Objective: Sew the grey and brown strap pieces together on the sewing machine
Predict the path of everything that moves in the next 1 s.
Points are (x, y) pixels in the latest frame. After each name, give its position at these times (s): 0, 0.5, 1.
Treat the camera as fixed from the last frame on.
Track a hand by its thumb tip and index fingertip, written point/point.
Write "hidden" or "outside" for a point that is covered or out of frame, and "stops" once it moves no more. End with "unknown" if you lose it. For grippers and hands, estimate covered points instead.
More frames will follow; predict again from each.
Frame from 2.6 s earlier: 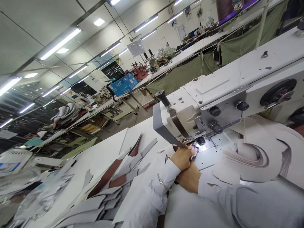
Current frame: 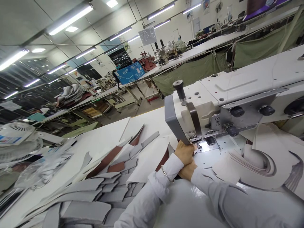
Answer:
wide grey-backed curved piece: (150, 161) (147, 165) (127, 203)
long brown strap: (163, 161) (159, 169) (139, 225)
left hand: (192, 153)/(196, 152) (192, 154)/(194, 152) (190, 181)/(192, 182)

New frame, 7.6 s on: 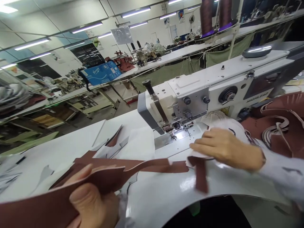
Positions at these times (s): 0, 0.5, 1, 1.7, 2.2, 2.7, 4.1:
long brown strap: (135, 166) (135, 166) (135, 166) (122, 159) (124, 158) (123, 155) (123, 155)
curved brown piece with grey backing: hidden (129, 178) (145, 164) (141, 171) (141, 166) (145, 158) (144, 157)
hooked brown piece with wide end and grey backing: (228, 127) (217, 135) (208, 130) stops
right hand: (200, 153)/(190, 154) (220, 129)/(209, 132) unknown

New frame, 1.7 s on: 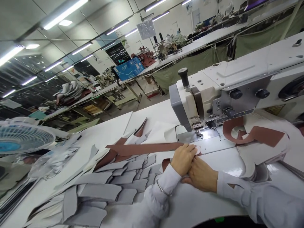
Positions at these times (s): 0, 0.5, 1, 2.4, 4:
curved brown piece with grey backing: (167, 163) (167, 159) (170, 151) stops
left hand: (196, 155)/(198, 153) (196, 152)/(197, 151) (199, 143)/(199, 143) (200, 141)/(198, 142) (197, 142)/(199, 140)
right hand: (181, 180)/(182, 165) (183, 178)/(185, 161) (189, 162)/(191, 153) (188, 165)/(189, 152) (179, 163)/(181, 152)

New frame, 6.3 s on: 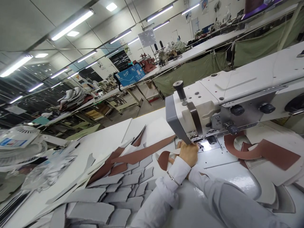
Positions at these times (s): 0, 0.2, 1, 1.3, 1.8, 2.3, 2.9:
long brown strap: (148, 151) (149, 150) (144, 156) (144, 175) (139, 184) (140, 182) (139, 184)
curved brown piece with grey backing: (164, 159) (164, 159) (160, 168) (191, 193) (189, 215) (191, 218) (195, 220)
left hand: (194, 152)/(197, 150) (195, 152)/(197, 150) (195, 154)/(194, 155) (193, 176)/(191, 181) (193, 196)/(188, 202) (194, 201)/(188, 205) (198, 210)/(193, 213)

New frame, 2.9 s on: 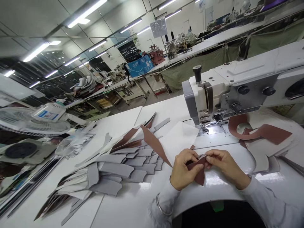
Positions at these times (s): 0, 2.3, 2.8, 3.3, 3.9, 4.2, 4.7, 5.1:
hooked brown piece with wide end and grey backing: (261, 133) (261, 133) (261, 133) (218, 142) (163, 155) (164, 150) stops
long brown strap: hidden hidden (189, 156) (189, 157) (165, 150) (165, 145) stops
right hand: (205, 158)/(203, 159) (111, 161)/(115, 163) (208, 153)/(203, 152) (215, 166)/(202, 156) (182, 169)/(185, 149) (179, 164)/(181, 149) (180, 165)/(186, 150) (180, 165)/(187, 150)

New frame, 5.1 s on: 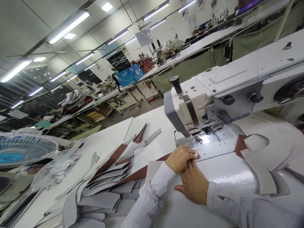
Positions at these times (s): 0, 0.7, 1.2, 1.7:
hooked brown piece with wide end and grey backing: (156, 170) (159, 161) stops
long brown strap: (154, 164) (137, 166) (137, 169) (136, 169)
left hand: (193, 159)/(197, 162) (193, 149)/(200, 149) stops
right hand: (175, 186)/(182, 165) (179, 168)/(188, 155) (179, 166)/(188, 157) (178, 165)/(187, 156)

